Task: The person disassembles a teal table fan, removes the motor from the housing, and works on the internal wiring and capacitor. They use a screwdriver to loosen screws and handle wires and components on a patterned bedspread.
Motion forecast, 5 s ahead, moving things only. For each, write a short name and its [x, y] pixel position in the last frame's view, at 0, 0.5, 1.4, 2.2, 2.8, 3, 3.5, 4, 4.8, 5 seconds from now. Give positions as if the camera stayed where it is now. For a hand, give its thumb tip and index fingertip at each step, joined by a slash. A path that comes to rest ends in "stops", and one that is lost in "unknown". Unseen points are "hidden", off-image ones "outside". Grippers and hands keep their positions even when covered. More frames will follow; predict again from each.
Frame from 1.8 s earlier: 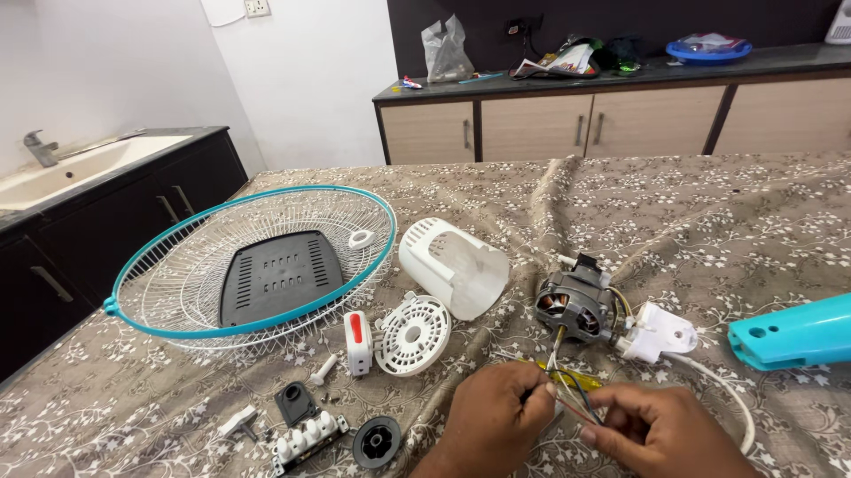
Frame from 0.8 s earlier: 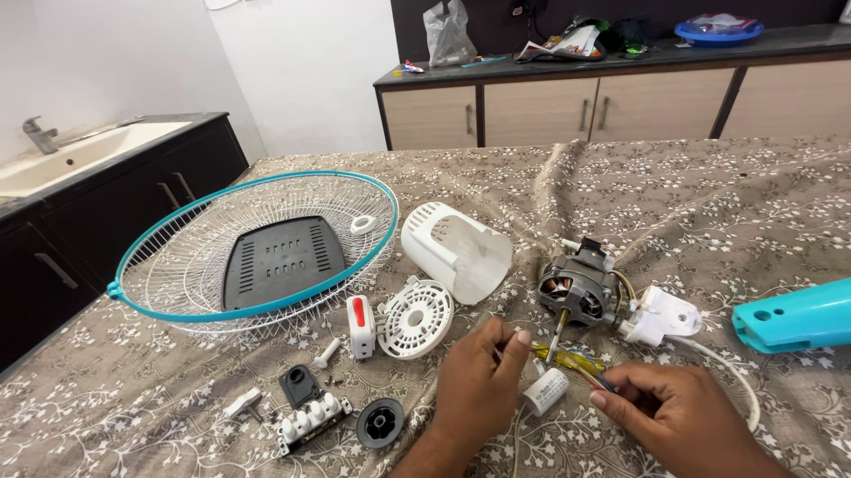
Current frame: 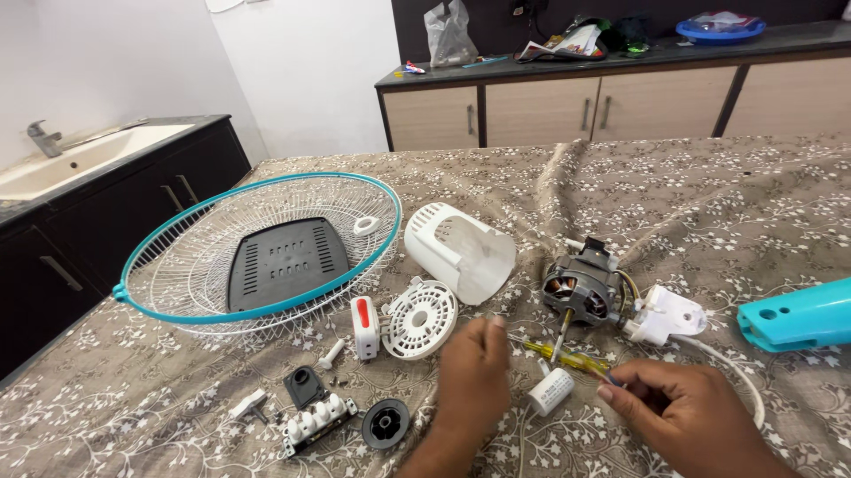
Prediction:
left hand: [498, 316]/[500, 356] [541, 335]/[534, 335] [525, 331]/[519, 368] [549, 346]/[542, 345] [526, 325]/[510, 348] [524, 323]/[508, 353] [502, 335]/[501, 370] [577, 372]/[569, 361] [555, 350]/[549, 365] [556, 350]/[552, 359]

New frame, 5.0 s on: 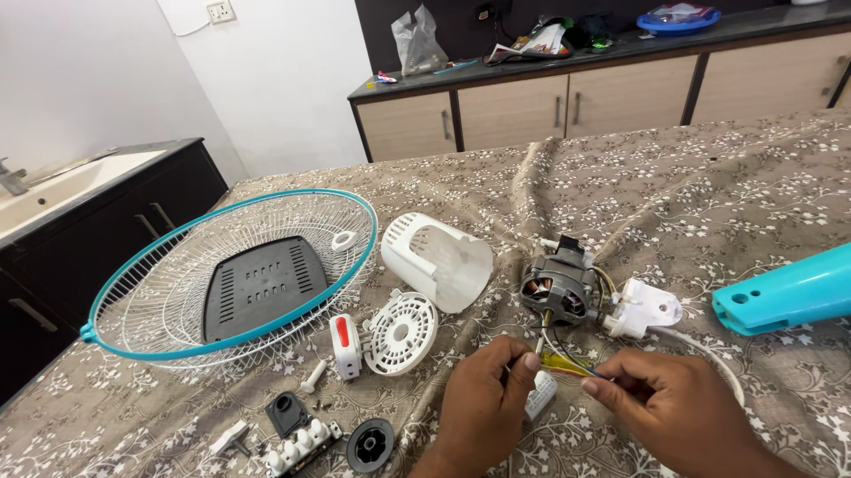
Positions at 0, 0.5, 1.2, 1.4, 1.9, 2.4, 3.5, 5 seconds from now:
left hand: [533, 356]/[531, 365] [532, 357]/[529, 363] [522, 339]/[506, 381] [506, 338]/[503, 339] [517, 348]/[515, 353] [512, 340]/[509, 379] [509, 358]/[513, 360] [539, 372]/[528, 368]
right hand: [587, 389]/[597, 390] [593, 396]/[598, 381] [597, 398]/[608, 395] [599, 395]/[607, 387] [595, 394]/[601, 386] [596, 401]/[602, 397] [596, 405]/[595, 396] [589, 400]/[597, 396]

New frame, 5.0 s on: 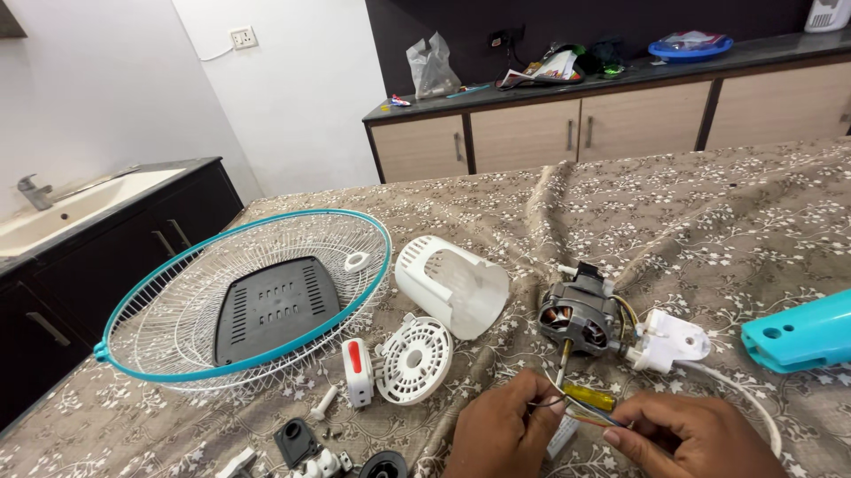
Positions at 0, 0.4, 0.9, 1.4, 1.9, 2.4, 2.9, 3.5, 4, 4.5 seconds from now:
white cable with coloured wire ends: [588, 410] [591, 405] [590, 408] [590, 406] [594, 396] [589, 402] [586, 434] [580, 424] [582, 418] [583, 417]
left hand: [557, 407]/[546, 402] [550, 400]/[545, 413] [556, 412]/[551, 400] [544, 387]/[528, 415] [565, 425]/[559, 395] [552, 406]/[550, 399] [549, 396]/[534, 419] [532, 380]/[547, 394] [536, 380]/[531, 388] [519, 364]/[497, 411]
right hand: [609, 436]/[617, 432] [617, 430]/[624, 423] [618, 432]/[621, 423] [619, 432]/[625, 421] [623, 426]/[627, 415] [615, 429]/[621, 419] [611, 467]/[609, 444] [608, 451]/[609, 437] [609, 440]/[609, 431] [611, 440]/[613, 428]

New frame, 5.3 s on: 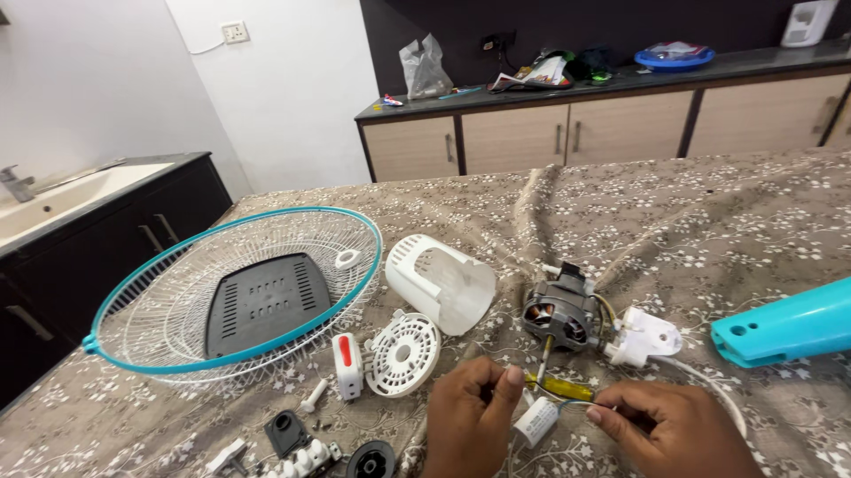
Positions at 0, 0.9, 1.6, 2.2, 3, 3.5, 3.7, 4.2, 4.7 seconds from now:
left hand: [517, 368]/[500, 400] [554, 409]/[554, 389] [545, 403]/[542, 395] [539, 394]/[524, 400] [548, 395]/[541, 397] [550, 397]/[536, 399] [545, 393]/[530, 402] [541, 384]/[513, 418] [537, 390]/[534, 375]

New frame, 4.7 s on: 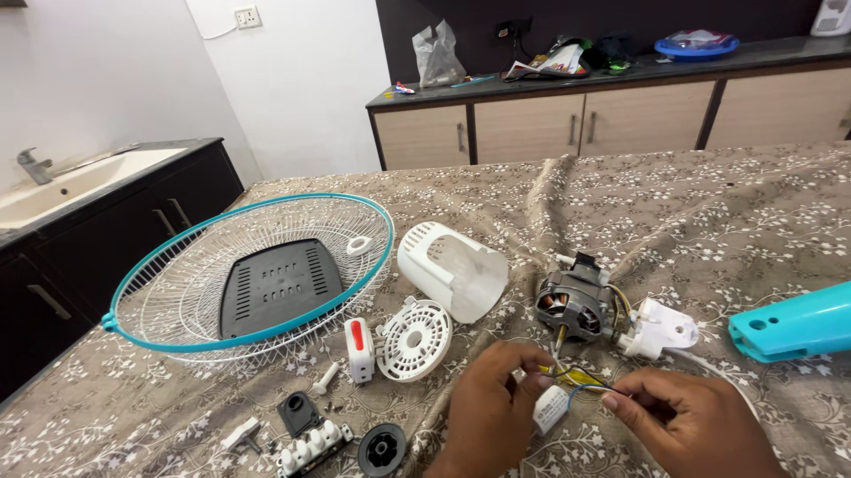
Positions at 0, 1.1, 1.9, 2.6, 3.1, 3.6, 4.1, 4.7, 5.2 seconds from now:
white cable with coloured wire ends: [585, 381] [580, 393] [580, 379] [581, 378] [578, 382] [583, 389] [590, 374] [612, 430] outside
left hand: [546, 378]/[543, 362] [550, 382]/[539, 402] [545, 370]/[538, 365] [531, 362]/[527, 376] [518, 351]/[511, 398] [560, 387]/[554, 381] [559, 397]/[553, 360] [548, 390]/[536, 349] [550, 387]/[534, 355]
right hand: [608, 404]/[618, 396] [605, 416]/[611, 404] [605, 400]/[615, 392] [607, 403]/[618, 391] [609, 405]/[617, 394] [604, 412]/[609, 397] [618, 377]/[615, 391] [632, 427]/[640, 436] [667, 373]/[700, 354]

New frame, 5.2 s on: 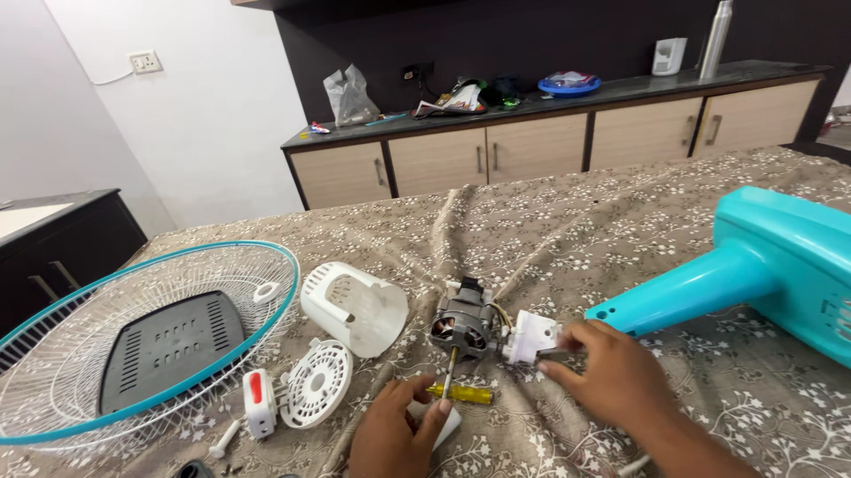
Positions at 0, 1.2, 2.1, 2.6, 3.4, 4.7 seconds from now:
white cable with coloured wire ends: [630, 466] [558, 367] [561, 363] [571, 353] [552, 327] [548, 350]
metal fan motor with white bracket: [465, 324] [472, 335] [474, 334] [465, 328] [445, 318] [457, 324]
left hand: [445, 405]/[431, 377] [462, 422]/[444, 430] [484, 371]/[412, 325] [494, 336]/[453, 305] [478, 327]/[434, 297] [485, 330]/[433, 287]
right hand: [543, 374]/[569, 353] [534, 385]/[538, 335] [529, 390]/[541, 322] [558, 372]/[564, 326] [561, 331]/[557, 325] [547, 353]/[554, 362]

